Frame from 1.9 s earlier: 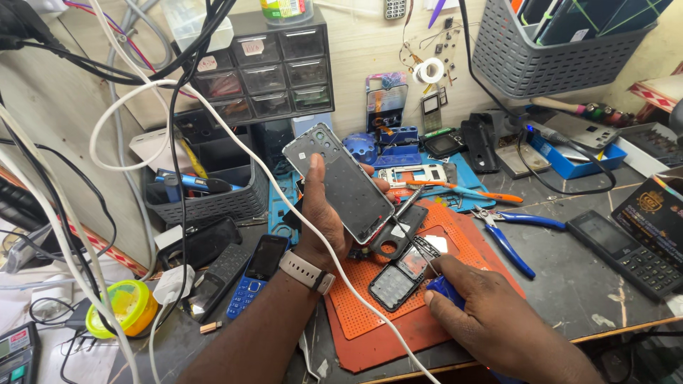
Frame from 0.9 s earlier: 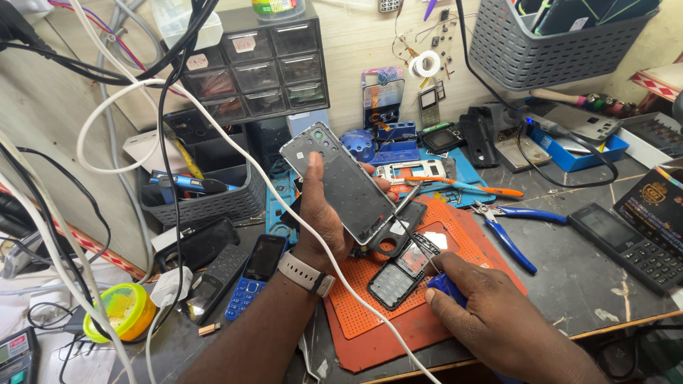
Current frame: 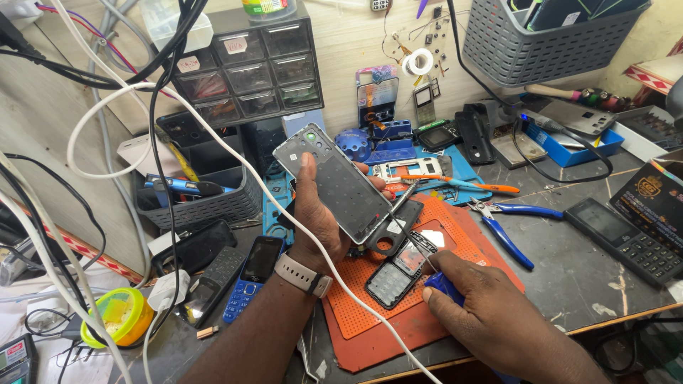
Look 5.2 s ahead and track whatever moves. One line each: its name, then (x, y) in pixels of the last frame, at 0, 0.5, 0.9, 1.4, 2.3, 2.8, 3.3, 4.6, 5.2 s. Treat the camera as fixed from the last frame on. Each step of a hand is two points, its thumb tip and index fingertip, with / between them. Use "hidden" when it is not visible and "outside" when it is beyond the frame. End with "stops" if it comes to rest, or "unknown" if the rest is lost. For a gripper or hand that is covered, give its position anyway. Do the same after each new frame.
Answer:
light blue smartphone in clear case: (332, 183) (332, 184) (333, 185) (334, 186) (335, 187) (337, 188) (330, 185) (332, 183) (207, 249)
left hand: (300, 157)/(361, 167) (300, 157)/(362, 167) (301, 157)/(361, 168) (300, 157)/(361, 169) (302, 158)/(363, 169) (302, 158)/(361, 172) (299, 157)/(354, 168) (297, 159)/(357, 169) (310, 139)/(367, 147)
right hand: (428, 293)/(431, 273) (426, 294)/(430, 277) (426, 293)/(431, 279) (426, 294)/(433, 284) (427, 292)/(434, 277) (426, 289)/(435, 273) (425, 297)/(431, 269) (425, 298)/(430, 262) (390, 336)/(377, 301)

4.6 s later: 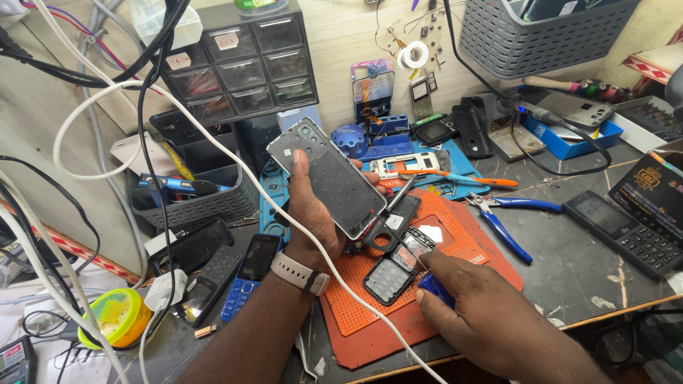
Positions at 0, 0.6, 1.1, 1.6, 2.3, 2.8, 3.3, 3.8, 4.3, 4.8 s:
light blue smartphone in clear case: (328, 179) (202, 249) (306, 203) (315, 171) (355, 201) (368, 221) (367, 221) (374, 224) (338, 192) (330, 192)
blue soldering iron: (437, 291) hidden hidden (430, 277) (449, 290) (451, 290) (449, 292) (452, 292) (482, 307) (496, 306)
left hand: (292, 155)/(353, 165) (305, 135)/(363, 143) (288, 152)/(337, 157) (260, 156)/(311, 158) (360, 184)/(371, 186) (376, 213)/(382, 196) (377, 211)/(384, 197) (383, 214)/(385, 196) (337, 180)/(344, 171) (325, 186)/(299, 152)
right hand: (423, 294)/(428, 257) (388, 332)/(375, 297) unknown

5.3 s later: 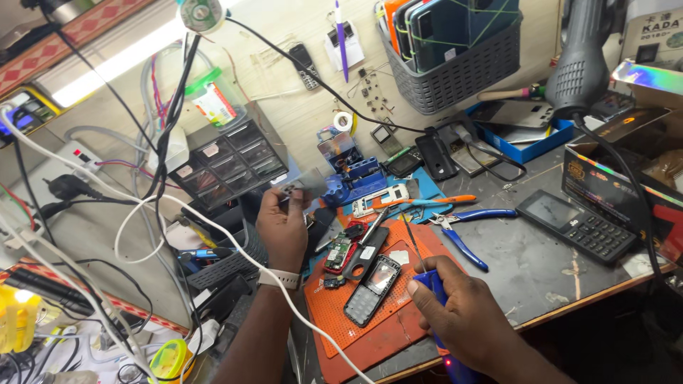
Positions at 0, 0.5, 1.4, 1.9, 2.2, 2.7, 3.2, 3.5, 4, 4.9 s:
light blue smartphone in clear case: (300, 188) (314, 164) (321, 160) (321, 154) (325, 160) (310, 157) stops
blue soldering iron: (435, 301) (435, 300) (438, 303) (437, 303) (441, 304) (454, 275) (448, 258) (442, 270) (438, 283) (442, 297)
red phone housing with green circuit board: (341, 253) (341, 253) (341, 253) (341, 253) (341, 253) (349, 236) (357, 219) (356, 219) (340, 229) (350, 206)
left hand: (300, 192)/(297, 193) (304, 169)/(308, 174) (312, 166)/(309, 168) (319, 156)/(311, 171) (336, 176)/(326, 183) (371, 244)/(348, 239) (358, 233)/(334, 222) (356, 237)/(335, 218) (326, 221)/(320, 212) (404, 295)/(414, 273)
right hand: (407, 284)/(415, 271) (410, 285)/(416, 275) (412, 290)/(419, 276) (410, 291)/(418, 277) (416, 294)/(422, 279) (416, 257)/(438, 221) (411, 254)/(430, 216) (384, 247)/(390, 199) (354, 201)/(356, 191) (364, 219)/(366, 197)

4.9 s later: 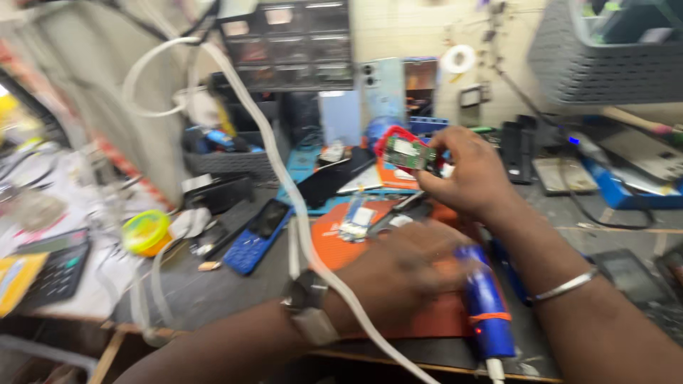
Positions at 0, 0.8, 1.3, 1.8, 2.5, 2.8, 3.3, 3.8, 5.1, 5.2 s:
blue soldering iron: (483, 299) (266, 192) (252, 70) (245, 76) (248, 92) stops
red phone housing with green circuit board: (408, 153) (431, 115) (414, 136) (407, 143) (397, 159) (385, 150) (375, 157) (371, 161) (384, 168) (384, 170)
left hand: (446, 280)/(476, 264) (275, 206)/(271, 157) (266, 86)/(241, 37) (263, 89)/(226, 67) (380, 162)/(356, 142) (371, 161)/(374, 156) (377, 172)/(369, 151) (377, 184)/(367, 151) (373, 159)/(377, 160) (379, 167)/(377, 164)
right hand: (421, 173)/(435, 150) (435, 140)/(457, 123) (417, 158)/(434, 141) (413, 166)/(431, 151) (410, 177)/(421, 152) (410, 182)/(428, 124) (412, 162)/(419, 133) (407, 171)/(416, 136) stops

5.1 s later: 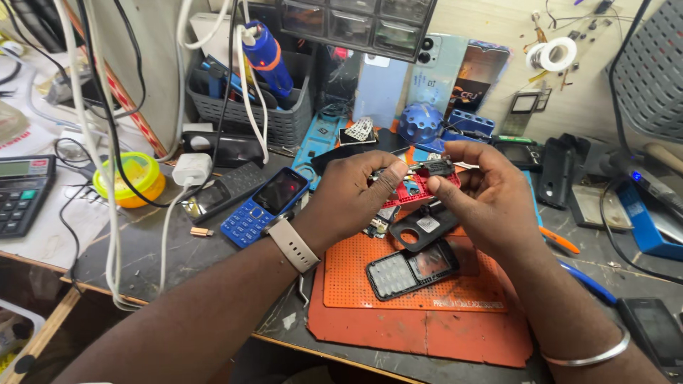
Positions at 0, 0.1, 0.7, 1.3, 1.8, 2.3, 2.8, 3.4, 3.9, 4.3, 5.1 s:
left hand: (404, 170)/(403, 170) (408, 180)/(403, 175) (401, 210)/(401, 169) (397, 200)/(403, 164) (407, 207)/(400, 162) (401, 205)/(396, 172) (402, 198)/(395, 167) (406, 197)/(404, 164) (406, 188)/(404, 158) (405, 186)/(393, 159) (410, 191)/(392, 164)
right hand: (435, 187)/(447, 155) (439, 186)/(448, 154) (433, 199)/(442, 161) (435, 194)/(446, 166) (425, 202)/(440, 170) (435, 187)/(434, 171) (443, 187)/(441, 178) (429, 193)/(443, 168) (432, 192)/(446, 187) (443, 181)/(444, 184) (438, 188)/(439, 182)

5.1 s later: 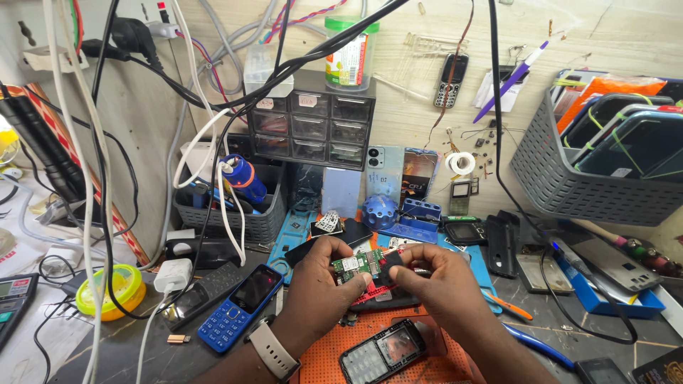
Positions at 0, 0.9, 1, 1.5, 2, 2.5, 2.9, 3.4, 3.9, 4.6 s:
left hand: (370, 278)/(353, 255) (372, 279)/(360, 263) (372, 278)/(361, 260) (375, 292)/(363, 259) (375, 291)/(364, 244) (366, 281)/(360, 256) (372, 282)/(362, 251) (374, 276)/(364, 250) (364, 281)/(366, 246) (352, 274)/(352, 248)
right hand: (395, 271)/(397, 265) (395, 276)/(399, 258) (399, 275)/(401, 258) (399, 274)/(400, 266) (392, 277)/(390, 260) (393, 266)/(399, 284) (394, 265)/(398, 264) (403, 265)/(410, 256) (401, 260)/(404, 253) (394, 271)/(400, 254)

